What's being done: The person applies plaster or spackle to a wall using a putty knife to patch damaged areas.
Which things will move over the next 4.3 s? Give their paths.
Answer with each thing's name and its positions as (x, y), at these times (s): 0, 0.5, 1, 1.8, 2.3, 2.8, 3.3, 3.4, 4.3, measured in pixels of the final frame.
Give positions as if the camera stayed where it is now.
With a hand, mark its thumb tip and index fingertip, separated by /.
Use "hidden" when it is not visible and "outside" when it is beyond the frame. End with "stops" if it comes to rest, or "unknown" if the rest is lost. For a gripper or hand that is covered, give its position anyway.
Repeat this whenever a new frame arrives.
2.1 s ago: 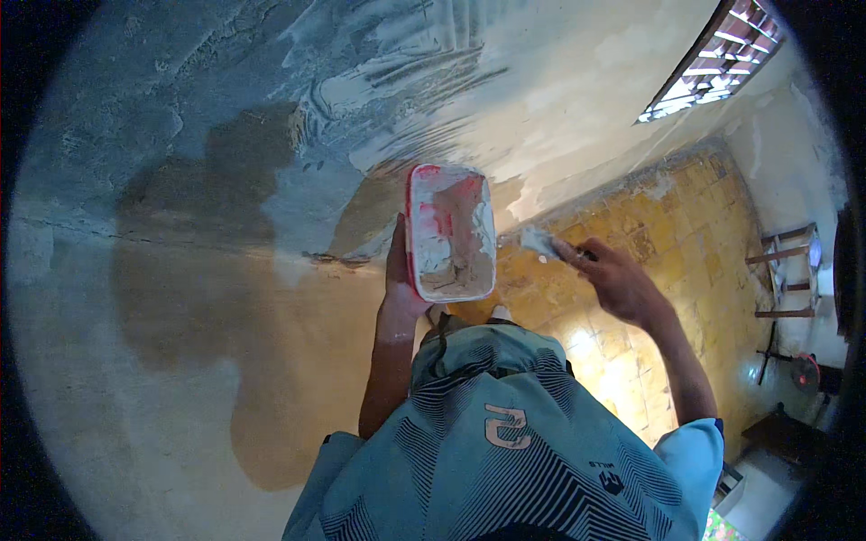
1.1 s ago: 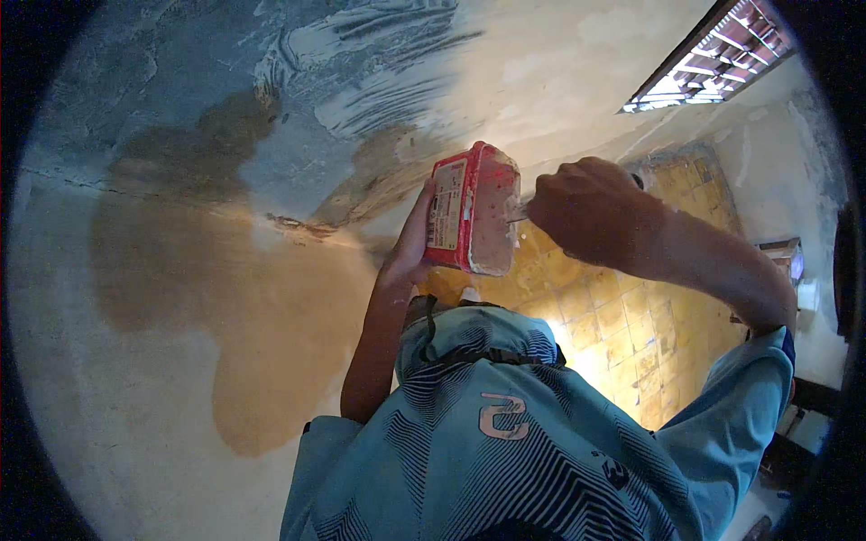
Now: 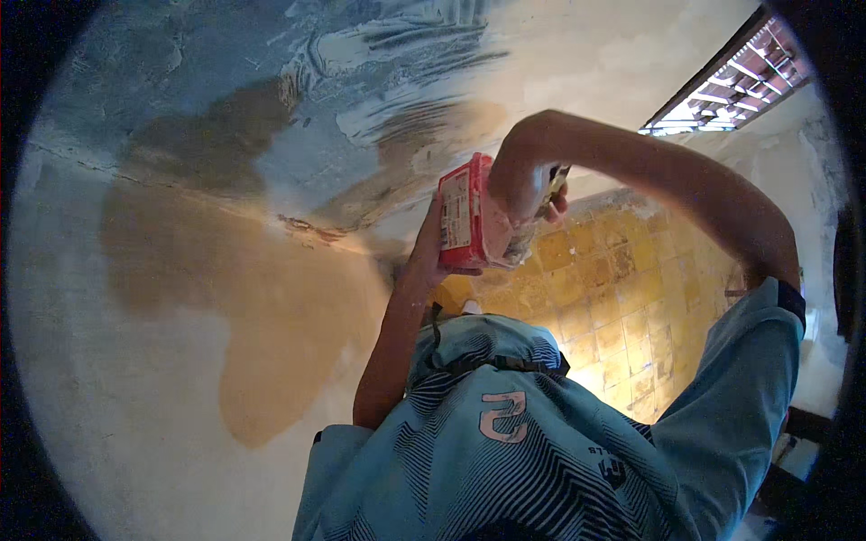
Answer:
red plastic plaster tub: (474, 216) (431, 252) hidden hidden hidden hidden hidden hidden (446, 211)
black-handled putty knife: (548, 200) (535, 142) (429, 102) (444, 130) (466, 104) (397, 125) (426, 129) (450, 97) (495, 245)
left hand: (435, 190)/(473, 203) (403, 225)/(443, 221) unknown
right hand: (529, 228)/(532, 228) (545, 151)/(525, 124) (414, 100)/(436, 91) (419, 129)/(466, 104) (444, 107)/(469, 98) (398, 127)/(426, 103) (403, 126)/(451, 93) (419, 110)/(467, 80) (523, 284)/(493, 234)

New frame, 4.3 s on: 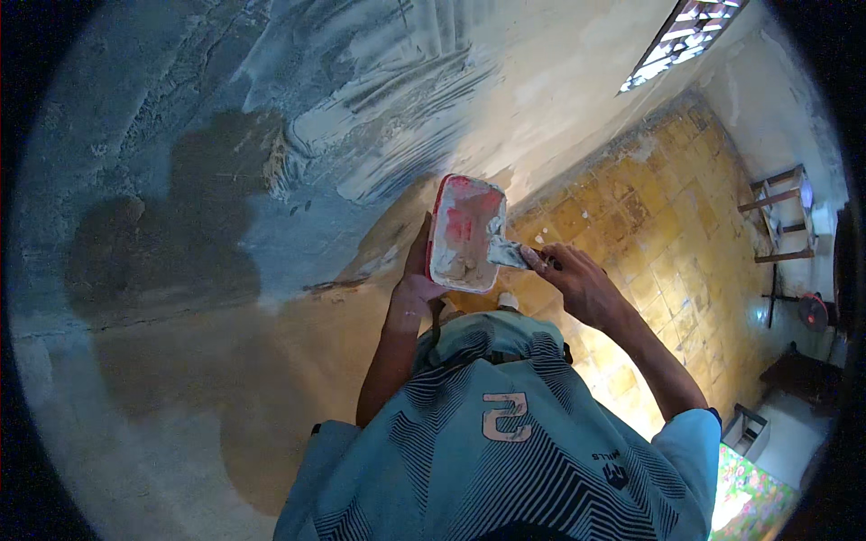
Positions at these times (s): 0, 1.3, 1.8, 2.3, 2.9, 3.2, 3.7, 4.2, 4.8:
red plastic plaster tub: (467, 234) (447, 335) (427, 338) (425, 340) (425, 333) (428, 331) (427, 333) (426, 334) (420, 346)
black-handled putty knife: (526, 257) (412, 128) (437, 119) (416, 135) (377, 213) (383, 166) (362, 200) (347, 203) (306, 183)
left hand: (427, 216)/(464, 210) (416, 342)/(440, 318) (398, 345)/(416, 314) (399, 350)/(420, 322) (394, 336)/(420, 313) (396, 330)/(425, 307) (398, 336)/(421, 311) (398, 345)/(412, 318) (390, 355)/(406, 326)
right hand: (562, 285)/(523, 250) (404, 127)/(457, 83) (426, 118)/(472, 78) (410, 142)/(455, 96) (376, 206)/(411, 137) (385, 167)/(438, 96) (364, 193)/(409, 114) (337, 201)/(372, 139) (289, 201)/(345, 118)

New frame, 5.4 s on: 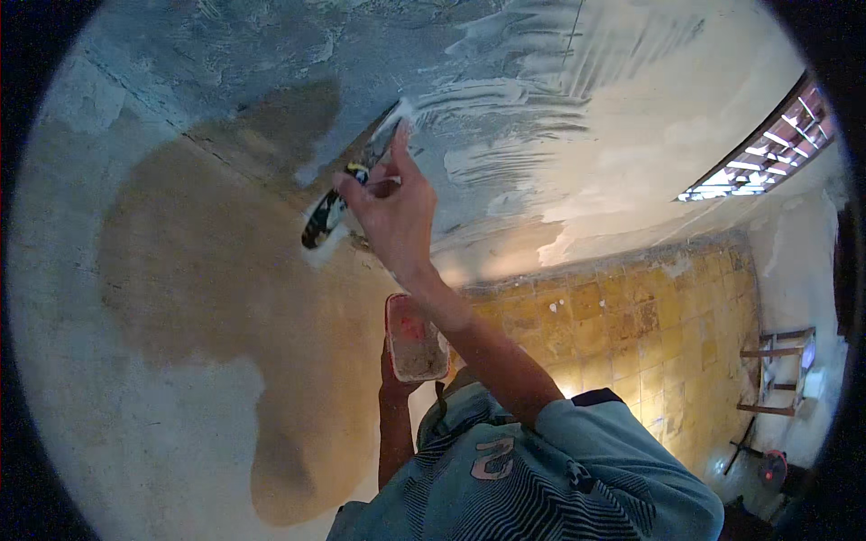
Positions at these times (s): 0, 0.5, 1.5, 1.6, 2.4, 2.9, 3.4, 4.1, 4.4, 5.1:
red plastic plaster tub: (417, 338) (419, 339) (426, 330) (426, 332) (423, 339) (422, 339) (422, 338) (448, 300) (474, 286) (495, 281)
black-handled putty knife: (356, 174) (377, 184) (464, 176) (549, 148) (463, 182) (518, 161) (542, 166) (534, 252) (531, 307) (561, 299)
left hand: (388, 336)/(412, 318) (387, 334)/(413, 319) (397, 320)/(429, 313) (397, 322)/(431, 312) (394, 329)/(431, 325) unknown
right hand: (358, 173)/(425, 121) (370, 187)/(433, 133) (455, 177)/(517, 144) (539, 144)/(584, 135) (460, 181)/(506, 152) (516, 158)/(557, 142) (542, 160)/(586, 152) (546, 276)/(528, 250) (554, 325)/(527, 309) (573, 298)/(552, 296)

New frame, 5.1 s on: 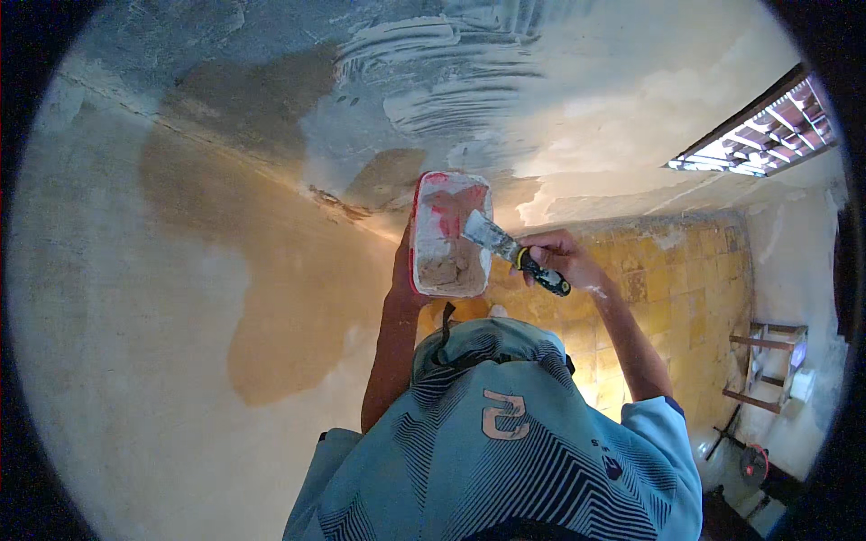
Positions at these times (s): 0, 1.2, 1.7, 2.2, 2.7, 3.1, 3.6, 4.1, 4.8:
red plastic plaster tub: (451, 234) (418, 255) (404, 267) (386, 277) (384, 277) (380, 284) (376, 288) (375, 294) (365, 302)
black-handled putty knife: (520, 256) (530, 206) (508, 126) (376, 147) (473, 118) (363, 170) (371, 160) (467, 162) (490, 153)
left hand: (407, 226)/(441, 213) (382, 259)/(412, 236) (369, 271)/(402, 248) (350, 274)/(389, 264) (351, 277)/(393, 265) (347, 285)/(387, 274) (346, 290)/(386, 278) (343, 293)/(386, 283) (330, 295)/(378, 282)
right hand: (532, 256)/(512, 252) (532, 205)/(572, 174) (508, 119)/(549, 108) (373, 147)/(434, 111) (471, 117)/(528, 106) (354, 168)/(419, 121) (368, 165)/(422, 123) (466, 163)/(513, 149) (486, 153)/(529, 147)

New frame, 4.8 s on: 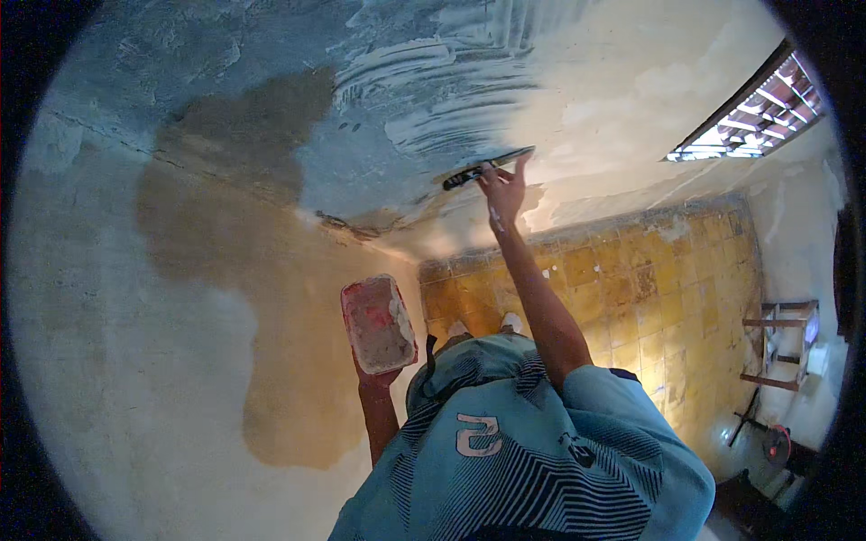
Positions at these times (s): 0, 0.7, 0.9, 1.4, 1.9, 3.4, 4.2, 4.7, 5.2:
red plastic plaster tub: (379, 325) (377, 313) (382, 296) (416, 263) (416, 259) (414, 264) (372, 288) (367, 292) (361, 302)
black-handled putty knife: (487, 166) (410, 194) (465, 215) (507, 291) (513, 292) (523, 215) (447, 147) (389, 169) (438, 136)
left hand: (344, 321)/(390, 305) (341, 318)/(380, 299) (335, 304)/(358, 275) (369, 271)/(389, 252) (372, 275)/(390, 255) (373, 276)/(402, 249) (341, 302)/(367, 276) (338, 305)/(363, 280) (332, 314)/(354, 288)
right hand: (483, 166)/(525, 156) (417, 194)/(456, 160) (465, 211)/(468, 189) (522, 294)/(498, 275) (527, 292)/(508, 272) (526, 231)/(529, 194) (436, 152)/(489, 129) (375, 174)/(436, 140) (425, 138)/(474, 122)

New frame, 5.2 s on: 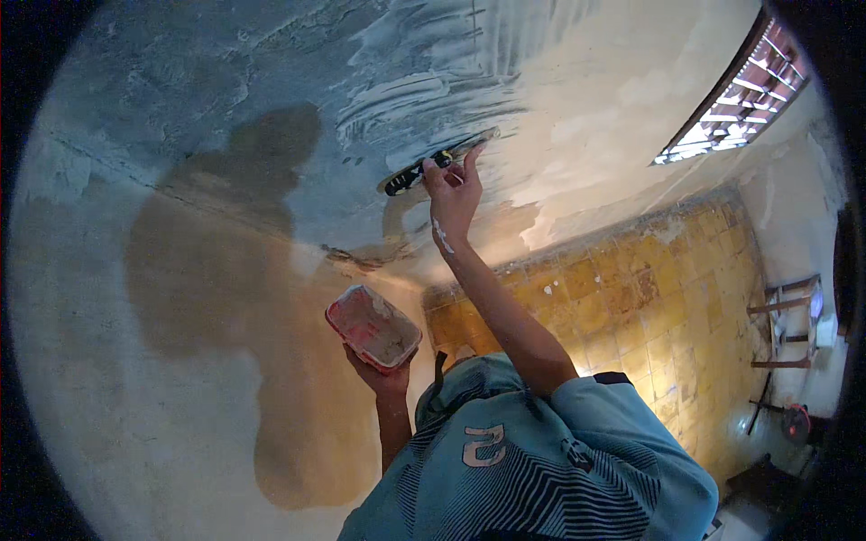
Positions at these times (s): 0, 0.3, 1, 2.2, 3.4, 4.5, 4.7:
red plastic plaster tub: (374, 327) (369, 333) (420, 300) (410, 298) (374, 319) (368, 329) (371, 330)
black-handled putty knife: (440, 161) (412, 165) (488, 282) (515, 252) (420, 178) (404, 190) (480, 153)
left hand: (346, 340)/(365, 314) (341, 346)/(360, 319) (371, 305)/(402, 281) (374, 309)/(405, 286) (340, 331)/(377, 312) (335, 343)/(374, 318) (338, 340)/(377, 318)
right hand: (427, 164)/(473, 146) (399, 170)/(447, 149) (504, 300)/(473, 267) (520, 266)/(514, 225) (409, 182)/(463, 156) (400, 192)/(456, 164) (476, 143)/(528, 133)

